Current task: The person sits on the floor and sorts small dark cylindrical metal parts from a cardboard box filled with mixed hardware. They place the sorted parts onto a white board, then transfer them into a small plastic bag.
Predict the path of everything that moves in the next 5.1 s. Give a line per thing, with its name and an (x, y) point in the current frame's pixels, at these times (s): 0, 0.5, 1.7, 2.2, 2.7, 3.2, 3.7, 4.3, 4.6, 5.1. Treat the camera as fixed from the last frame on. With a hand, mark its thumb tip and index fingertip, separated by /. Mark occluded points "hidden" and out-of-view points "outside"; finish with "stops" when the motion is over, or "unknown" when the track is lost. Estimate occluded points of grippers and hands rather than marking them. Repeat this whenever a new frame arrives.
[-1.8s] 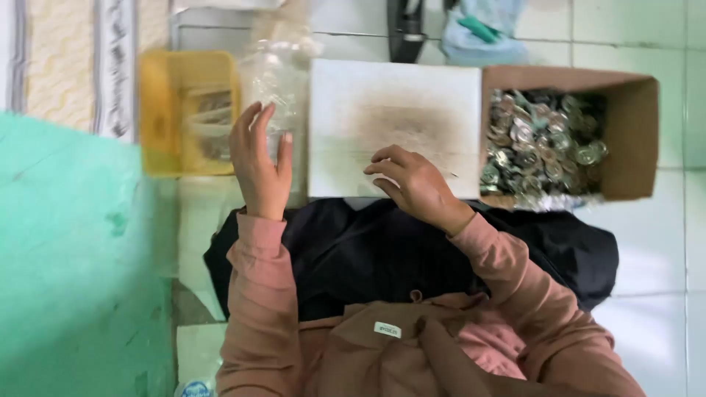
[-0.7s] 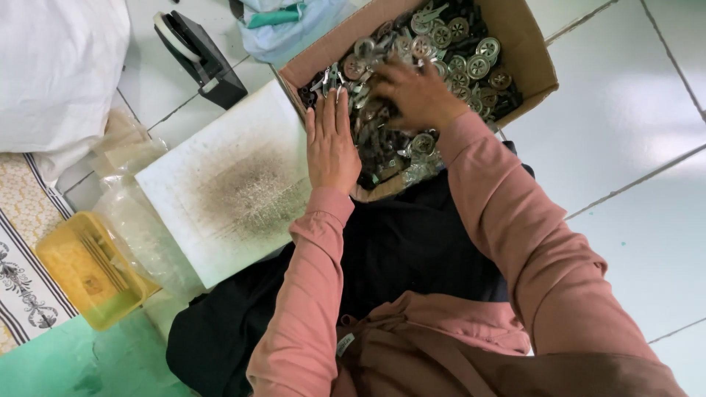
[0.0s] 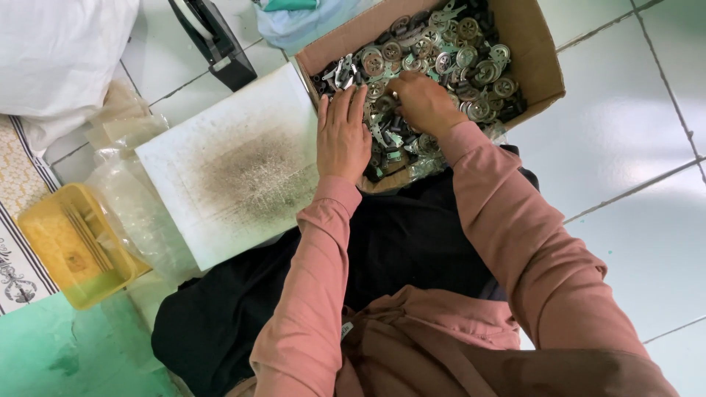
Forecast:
handful of small dark cylinders: hidden hidden hidden hidden hidden hidden (405, 80) (415, 81) (419, 81) (419, 68)
left hand: (361, 125)/(364, 87) (368, 118)/(368, 91) (368, 118)/(362, 104) stops
right hand: (400, 111)/(390, 92) (394, 100)/(390, 94) (368, 101)/(375, 104) (381, 152)/(374, 125) (374, 123)/(371, 127) (393, 132)/(383, 124) (404, 79)/(401, 71) (391, 124)/(386, 112) (397, 93)/(402, 84) (428, 48)/(417, 53)

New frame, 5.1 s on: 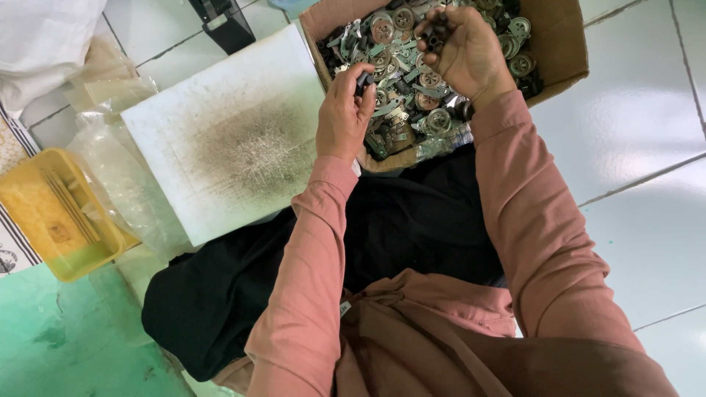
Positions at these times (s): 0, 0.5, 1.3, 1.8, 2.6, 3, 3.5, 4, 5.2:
bunch of small dark cylinders: (363, 82) (361, 81) (349, 77) (349, 78) (254, 120) (230, 136) (237, 143) (231, 159) (243, 152)
handful of small dark cylinders: (436, 35) hidden hidden (420, 60) (368, 80) hidden hidden hidden hidden
left hand: (372, 86)/(372, 72) (370, 85)/(369, 72) (359, 80)/(358, 66) (361, 80)/(360, 67) (254, 124)/(256, 109) (224, 151)/(209, 116) (208, 154)/(193, 119) (172, 161)/(170, 128) (196, 156)/(186, 126)
right hand: (448, 13)/(435, 18) (422, 35)/(413, 43) (414, 60)/(407, 70) (420, 43)/(403, 44) (371, 41)/(353, 68) (221, 135)/(203, 130) (239, 138)/(208, 122) (229, 194)/(201, 133) (236, 143)/(213, 115)

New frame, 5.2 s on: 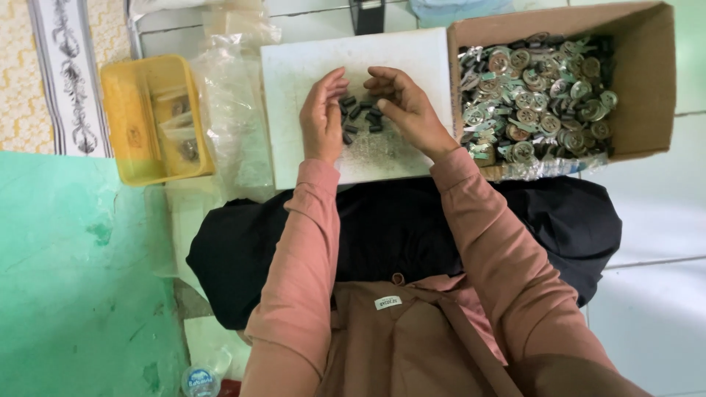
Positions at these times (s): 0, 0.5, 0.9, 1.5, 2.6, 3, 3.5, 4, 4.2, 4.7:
left hand: (332, 102)/(343, 72) (408, 84)/(413, 64) (497, 132)/(500, 118) (502, 143)/(511, 114) (487, 123)/(494, 119) (474, 129)/(476, 129) (480, 126)/(480, 121) (482, 122)/(504, 96) (503, 111)/(516, 81) (510, 90)/(515, 67)
right hand: (379, 102)/(372, 71) (518, 109)/(513, 104) (514, 116)/(512, 96) (547, 96)/(539, 87) (505, 120)/(512, 103) (500, 119)/(502, 103) (497, 116)/(499, 104) (512, 115)/(502, 111) (508, 117)/(504, 117) (526, 100)/(521, 95)

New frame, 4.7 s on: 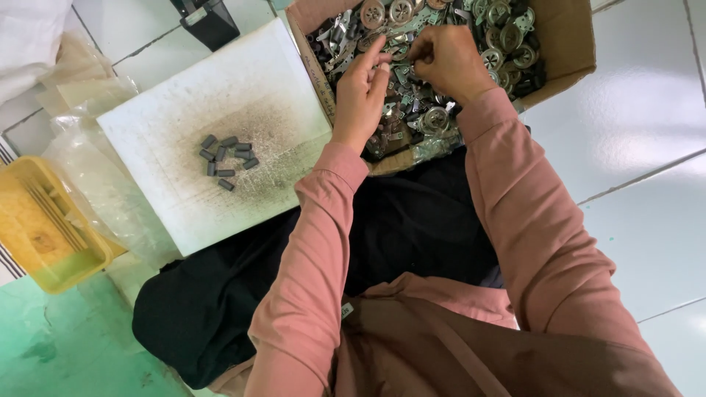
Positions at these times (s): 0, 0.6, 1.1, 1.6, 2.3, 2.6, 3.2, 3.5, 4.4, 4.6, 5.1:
left hand: (385, 67)/(383, 36) (383, 66)/(390, 46) (376, 63)/(383, 39) (377, 63)/(385, 40) (378, 65)/(386, 40) (377, 65)/(385, 40) (377, 64)/(384, 39) (378, 65)/(383, 39) (375, 58)/(377, 42) (365, 57)/(380, 50) (374, 55)/(384, 42)
right hand: (418, 63)/(410, 60) (400, 85)/(391, 73) (403, 85)/(396, 67) (407, 94)/(396, 70) (411, 84)/(408, 85) (416, 83)/(413, 88) (410, 73)/(405, 72) (406, 75)/(400, 74) (385, 59)/(388, 55) (376, 53)/(376, 53) (403, 81)/(405, 76)

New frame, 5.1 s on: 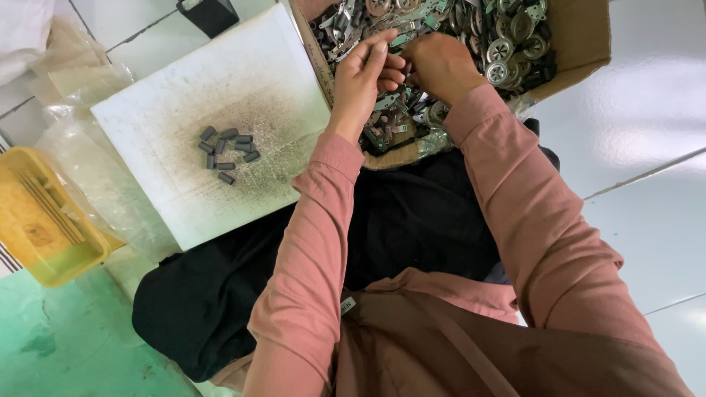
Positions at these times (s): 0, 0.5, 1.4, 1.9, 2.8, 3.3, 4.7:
left hand: (384, 46)/(394, 33) (378, 45)/(383, 24) (377, 46)/(382, 25) (379, 47)/(382, 24) (378, 46)/(381, 24) (380, 44)/(389, 28) (386, 49)/(395, 30)
right hand: (411, 74)/(413, 68) (403, 66)/(404, 63) (415, 62)/(408, 61) (418, 61)/(417, 65) (419, 22)/(420, 26) (396, 38)/(401, 34) (413, 45)/(414, 43)

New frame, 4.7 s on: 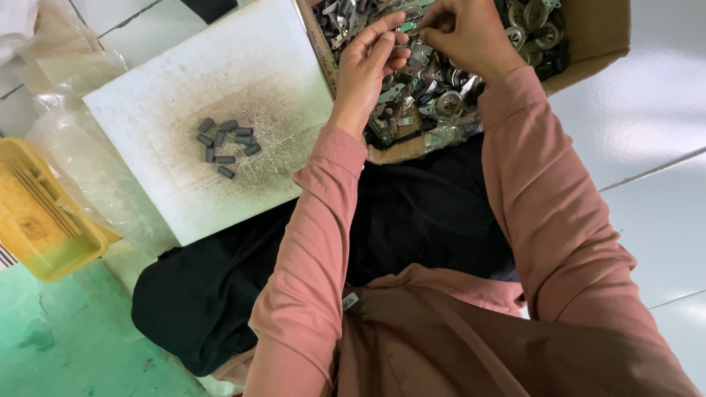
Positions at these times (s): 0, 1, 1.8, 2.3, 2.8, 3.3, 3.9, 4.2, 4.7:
bunch of small dark cylinders: (226, 143) (226, 143) (226, 143) (226, 143) (214, 153) (230, 141) (235, 141) (230, 142) (227, 145)
bunch of small metal clips: (396, 46) (396, 50) (282, 121) (207, 168) hidden hidden hidden hidden hidden
left hand: (392, 36)/(401, 16) (391, 35)/(400, 15) (228, 146)/(227, 121) (181, 173)/(173, 149) (138, 196)/(109, 167) (252, 186)/(148, 153) (243, 167)/(156, 143) (197, 174)/(147, 153) (183, 177)/(149, 155)
right hand: (419, 32)/(420, 29) (404, 57)/(413, 52) (403, 81)/(396, 65) (226, 169)/(214, 168) (186, 188)/(163, 145) (179, 142)/(153, 129) (202, 141)/(163, 131) (215, 140)/(178, 129) (196, 127)/(176, 115)

